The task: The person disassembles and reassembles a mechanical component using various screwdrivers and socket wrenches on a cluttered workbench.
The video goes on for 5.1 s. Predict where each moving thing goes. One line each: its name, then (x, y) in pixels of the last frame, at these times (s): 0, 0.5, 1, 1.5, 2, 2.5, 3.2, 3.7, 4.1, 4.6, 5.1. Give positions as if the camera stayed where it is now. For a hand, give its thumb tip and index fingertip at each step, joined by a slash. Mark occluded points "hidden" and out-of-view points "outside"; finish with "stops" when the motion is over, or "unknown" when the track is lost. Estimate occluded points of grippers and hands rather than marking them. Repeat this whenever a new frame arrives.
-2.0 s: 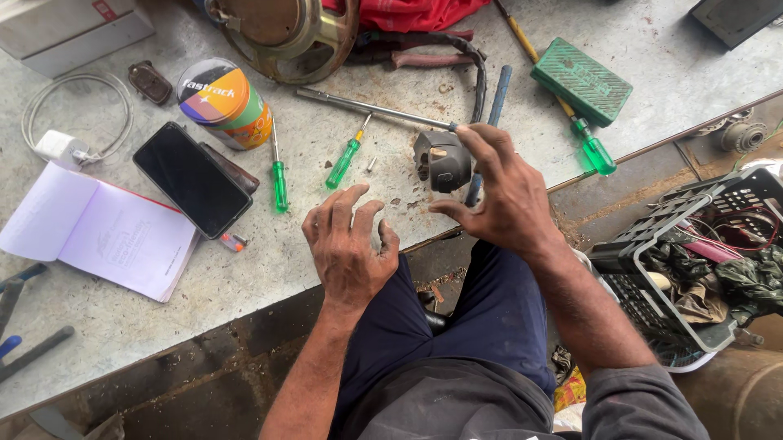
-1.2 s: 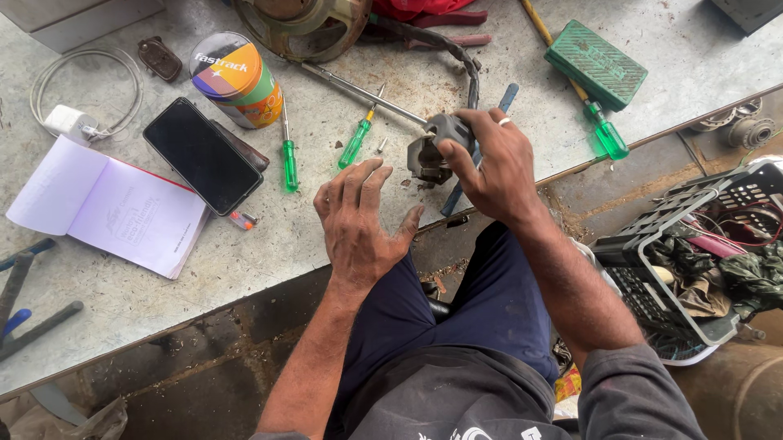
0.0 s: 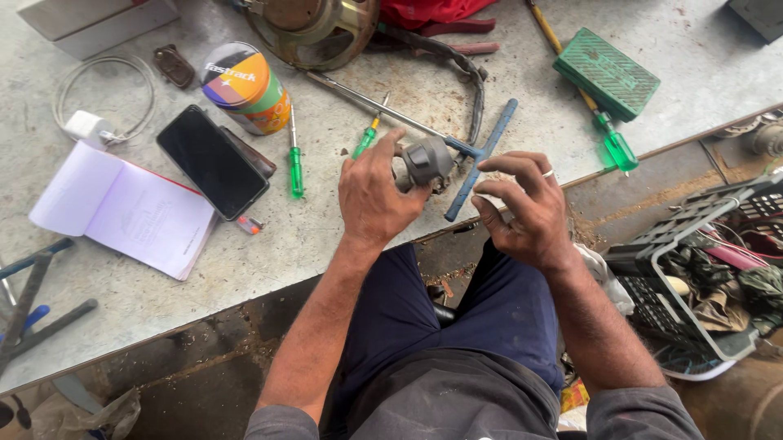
small green screwdriver with yellow sleeve: (369, 132) (369, 132) (359, 144) (444, 258) (438, 298) (422, 297) (418, 290) (426, 286) (423, 288) (430, 288) (444, 294)
left hand: (428, 177)/(400, 132) (362, 191)/(339, 150) (355, 175)/(337, 167) (402, 291)/(383, 277) (446, 312)/(434, 292) (438, 304)/(431, 280) (436, 299)/(416, 275) (436, 298)/(423, 270) (439, 298)/(426, 276) (443, 300)/(431, 281) (450, 310)/(453, 295)
right hand: (477, 196)/(484, 187) (509, 121)/(505, 116) (488, 163)/(502, 142) (474, 279)/(462, 232) (458, 291)/(442, 284) (533, 286)/(520, 271) (469, 284)/(453, 271) (459, 285)/(466, 273) (439, 294)/(450, 281) (456, 290)/(461, 275) (461, 293)/(468, 269)

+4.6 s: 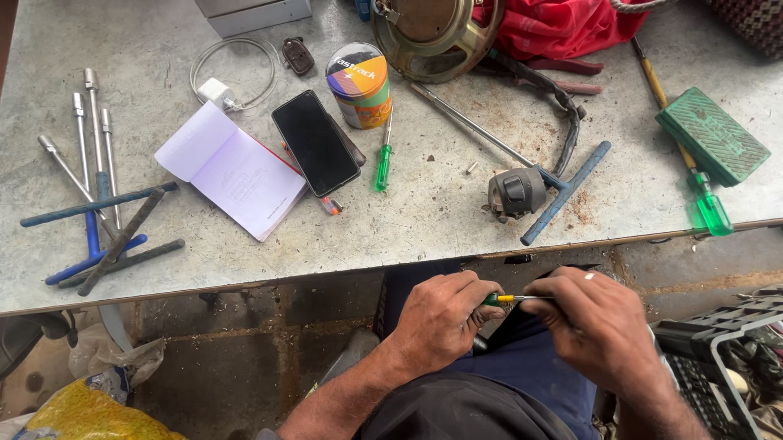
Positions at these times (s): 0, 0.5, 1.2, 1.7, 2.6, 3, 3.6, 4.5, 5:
grey handlebar switch with cable: (516, 193) (516, 193) (516, 193) (482, 181) (449, 286) (309, 158) (429, 189) (368, 348) (412, 339)
small green screwdriver with yellow sleeve: (499, 298) (511, 306) (579, 244) (598, 188) (583, 170) (577, 172) (586, 174) (460, 178) (447, 230)
blue T-handle socket wrench: (511, 153) (511, 153) (511, 153) (542, 128) (530, 107) (531, 102) (523, 123) stops
red-handled pliers: (548, 75) (548, 75) (548, 75) (548, 75) (546, 63) (526, 83) stops
left hand: (506, 315)/(496, 294) (513, 325)/(516, 312) (526, 244)/(509, 176) (494, 215)/(501, 152) (421, 321)/(465, 281) (293, 219)/(283, 140) (408, 234)/(404, 152) (369, 347)/(359, 318) (409, 338)/(406, 314)
right hand: (522, 308)/(531, 293) (527, 311)/(539, 289) (558, 237)/(575, 214) (575, 195)/(581, 164) (567, 176)/(584, 137) (556, 177)/(578, 139) (599, 189)/(591, 142) (463, 187)/(454, 171) (449, 219)/(430, 208)

